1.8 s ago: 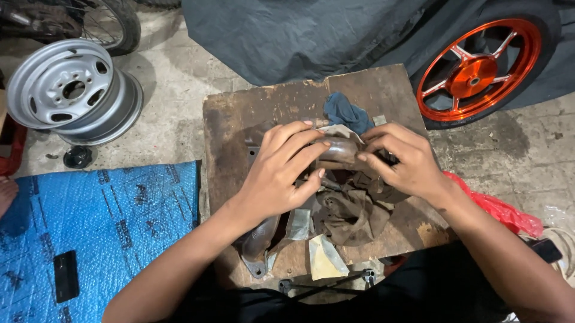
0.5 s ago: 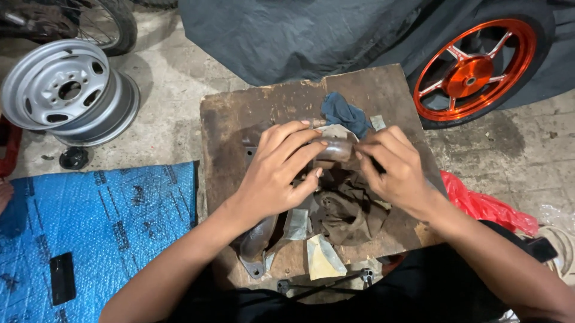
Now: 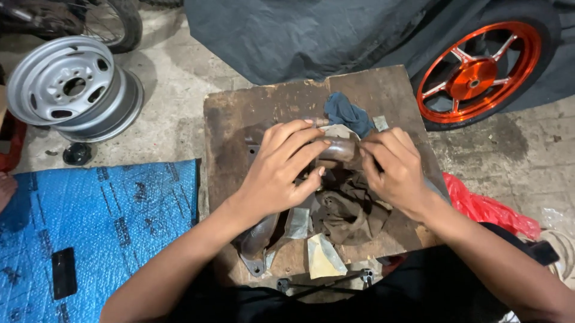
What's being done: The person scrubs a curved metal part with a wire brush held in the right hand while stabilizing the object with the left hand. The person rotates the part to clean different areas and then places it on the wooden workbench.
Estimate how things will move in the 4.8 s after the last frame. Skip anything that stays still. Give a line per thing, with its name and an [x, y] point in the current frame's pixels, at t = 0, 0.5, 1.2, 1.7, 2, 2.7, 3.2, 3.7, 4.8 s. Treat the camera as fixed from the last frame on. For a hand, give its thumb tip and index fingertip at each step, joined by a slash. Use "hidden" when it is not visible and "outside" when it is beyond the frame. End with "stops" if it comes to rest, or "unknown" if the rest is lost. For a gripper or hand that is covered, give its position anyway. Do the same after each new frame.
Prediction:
small brown sandpaper piece: [358, 153] [357, 153] [372, 148] [365, 148] [357, 160] [356, 157] [354, 155] [360, 153] [344, 149]
right hand: [366, 146]/[363, 149] [362, 151]/[358, 153] [373, 131]/[373, 133] [366, 148]/[364, 143] [363, 158]/[363, 162] [365, 147]/[363, 153] [362, 150]/[362, 156] [374, 144]/[373, 151] [351, 143]/[345, 145]

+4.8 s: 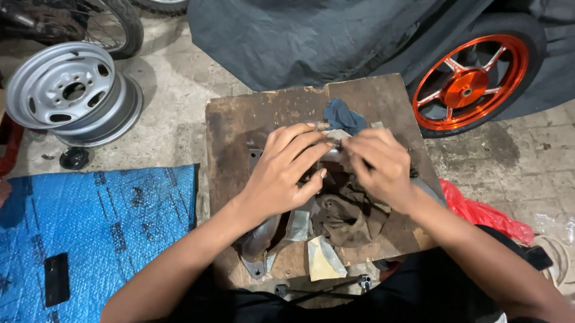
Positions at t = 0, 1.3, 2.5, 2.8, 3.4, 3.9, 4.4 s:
right hand: [351, 146]/[345, 149] [343, 160]/[339, 157] [338, 161]/[334, 153] [340, 158]/[333, 145] [330, 166]/[330, 167] [338, 150]/[340, 148] [339, 153]/[335, 152]

